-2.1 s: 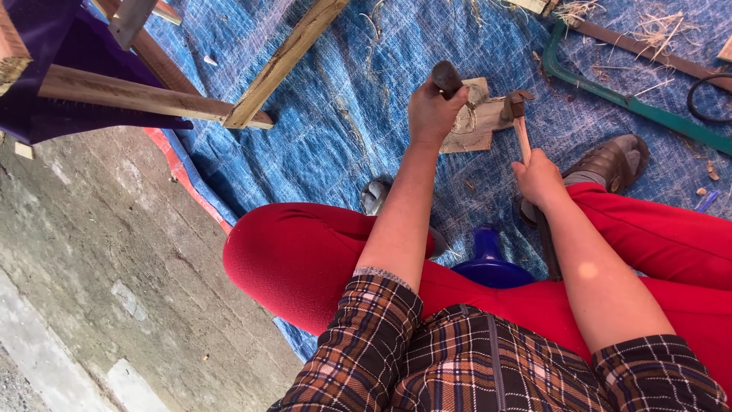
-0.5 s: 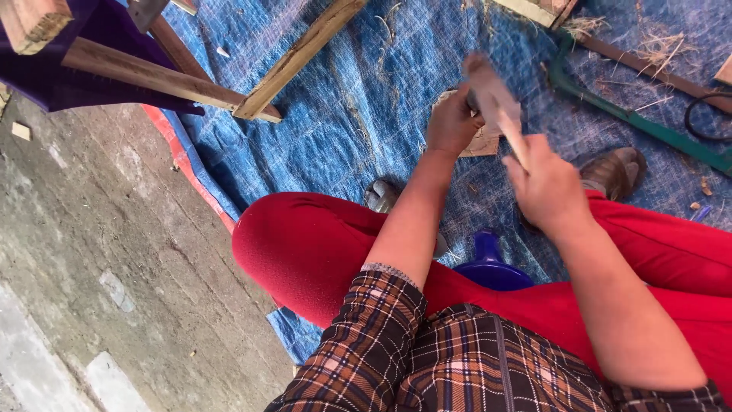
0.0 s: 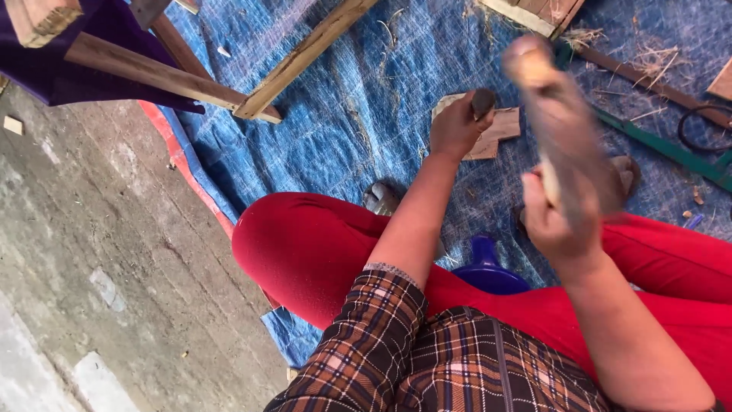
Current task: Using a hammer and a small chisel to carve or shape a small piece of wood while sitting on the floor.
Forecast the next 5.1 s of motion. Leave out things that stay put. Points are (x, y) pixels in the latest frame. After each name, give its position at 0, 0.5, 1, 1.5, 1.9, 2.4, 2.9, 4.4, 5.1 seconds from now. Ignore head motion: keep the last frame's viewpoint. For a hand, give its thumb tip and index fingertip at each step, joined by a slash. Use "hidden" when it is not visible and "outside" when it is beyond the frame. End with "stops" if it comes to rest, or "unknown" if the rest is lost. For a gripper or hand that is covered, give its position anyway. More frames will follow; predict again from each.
claw hammer: (557, 177) (566, 196) (566, 200) (545, 178) (537, 189) (538, 182) (521, 159) (546, 169) (536, 185)
small dark-handled chisel: (477, 111) (480, 110) (480, 112) (465, 106) (463, 103) (464, 111) (473, 114) (463, 108) (468, 105)
left hand: (497, 110)/(483, 104) (496, 109)/(483, 104) (495, 115)/(486, 102) (480, 109)/(465, 110) (479, 107)/(462, 108) (482, 113)/(467, 115) (490, 121)/(481, 112) (481, 113)/(465, 116) (484, 110)/(468, 111)
right hand: (525, 178)/(535, 168) (517, 190)/(534, 177) (526, 187)/(543, 177) (526, 179)/(536, 185) (520, 178)/(522, 187) (522, 173)/(525, 182) (518, 177)/(522, 162) (533, 169)/(539, 178) (521, 174)/(524, 184)

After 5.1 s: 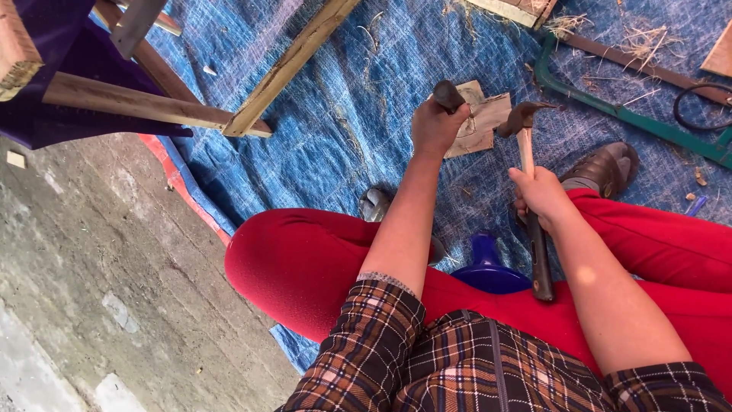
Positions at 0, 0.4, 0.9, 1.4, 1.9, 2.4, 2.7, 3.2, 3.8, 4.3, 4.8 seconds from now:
claw hammer: (530, 179) (533, 166) (575, 172) (580, 172) (603, 182) (595, 184) (595, 182) (517, 165) (527, 151) (573, 160) (564, 165)
small dark-handled chisel: (453, 104) (454, 107) (463, 110) (464, 115) (458, 107) (458, 107) (465, 110) (464, 115) (462, 100) (458, 105) (458, 105)
left hand: (469, 108)/(454, 110) (470, 112)/(459, 114) (479, 121)/(471, 103) (480, 121)/(472, 106) (474, 113)/(465, 110) (474, 114)/(465, 110) (480, 116)/(471, 105) (477, 113)/(467, 118) (478, 120)/(461, 116) (472, 112)/(462, 112) (472, 112)/(461, 115)
right hand: (514, 169)/(517, 179) (516, 160)/(520, 172) (546, 184)/(540, 168) (561, 184)/(553, 164) (574, 200)/(567, 191) (567, 202)/(563, 191) (569, 202)/(565, 188) (512, 176)/(527, 170) (513, 172)/(533, 172) (558, 175)/(553, 173) (551, 177)/(547, 172)

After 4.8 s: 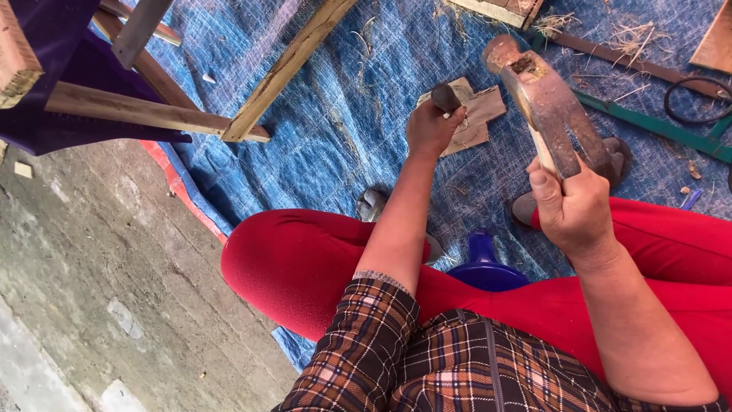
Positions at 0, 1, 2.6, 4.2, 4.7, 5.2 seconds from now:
claw hammer: (549, 160) (533, 175) (509, 171) (508, 161) (513, 162) (549, 151)
left hand: (463, 112)/(452, 114) (469, 116)/(456, 120) (470, 121)/(462, 118) (474, 109)/(462, 118) (471, 120)/(461, 121) (471, 110)/(460, 92)
right hand: (536, 172)/(533, 168) (511, 181)/(523, 168) (511, 188)/(516, 174) (503, 179)/(521, 171) (500, 178)/(517, 173) (535, 165)/(536, 172)

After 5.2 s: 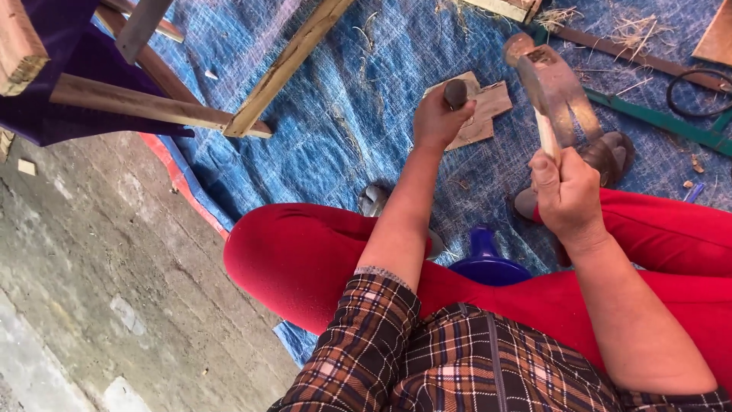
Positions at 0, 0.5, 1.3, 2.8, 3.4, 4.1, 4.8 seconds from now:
claw hammer: (551, 147) (542, 145) (537, 179) (566, 152) (552, 153) (545, 153) (554, 173)
small dark-handled chisel: (455, 100) (454, 97) (468, 107) (459, 100) (462, 102) (465, 100) (471, 105)
left hand: (472, 106)/(461, 88) (471, 101)/(459, 90) (485, 115)/(476, 101) (469, 115)/(461, 88) (470, 114)/(467, 90) (473, 114)/(472, 89) (477, 121)/(481, 95)
right hand: (537, 161)/(537, 168) (532, 159)/(533, 170) (520, 175)/(524, 159) (560, 169)/(544, 175) (547, 166)/(535, 178) (541, 167)/(534, 180) (547, 189)/(534, 190)

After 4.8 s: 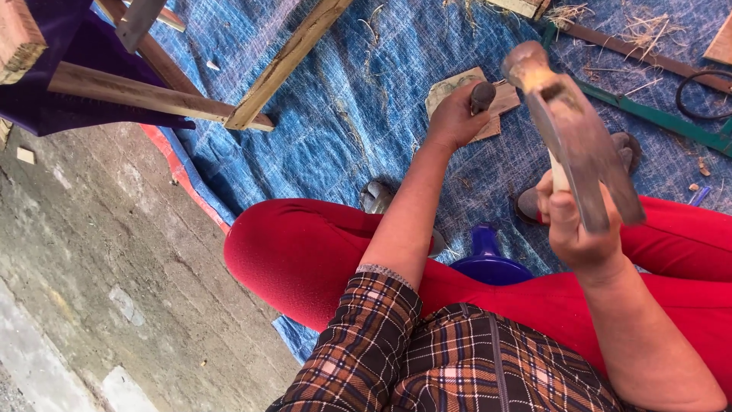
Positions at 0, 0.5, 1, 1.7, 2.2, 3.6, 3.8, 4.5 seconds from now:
claw hammer: (564, 175) (567, 174) (558, 176) (572, 151) (558, 153) (552, 146) (550, 152) (554, 170)
small dark-handled chisel: (478, 102) (484, 106) (486, 101) (472, 99) (427, 111) (469, 101) stops
left hand: (483, 119)/(489, 92) (493, 118)/(492, 98) (488, 122)/(494, 93) (477, 119)/(476, 95) (431, 119)/(432, 103) (473, 117)/(476, 90) stops
right hand: (556, 192)/(542, 192) (537, 184)/(545, 169) (539, 188)/(535, 172) (566, 165)/(550, 176) (552, 167)/(541, 181) (548, 163)/(538, 175) (545, 169)/(534, 182) (546, 187)/(536, 187)

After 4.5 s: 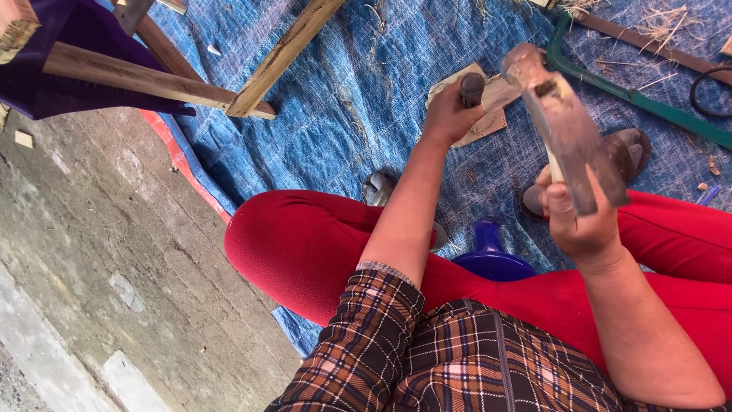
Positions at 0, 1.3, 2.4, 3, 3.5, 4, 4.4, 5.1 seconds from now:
claw hammer: (560, 166) (522, 153) (498, 179) (507, 187) (544, 182) stops
small dark-handled chisel: (471, 95) (478, 109) (466, 105) (411, 99) (378, 153) (387, 156) stops
paddle-shaped wood piece: (476, 105) (476, 105) (476, 105) (476, 105) (476, 105) (476, 105) (451, 110) (456, 104)
left hand: (478, 114)/(479, 85) (488, 123)/(479, 119) (474, 118)/(472, 108) (425, 98)/(410, 102) (395, 135)/(368, 124) (445, 112)/(413, 104) (449, 111)/(438, 112) (456, 98)/(458, 91)
right hand: (552, 184)/(542, 183) (518, 169)/(520, 179) (485, 166)/(488, 180) (497, 169)/(493, 182) (540, 163)/(532, 176) stops

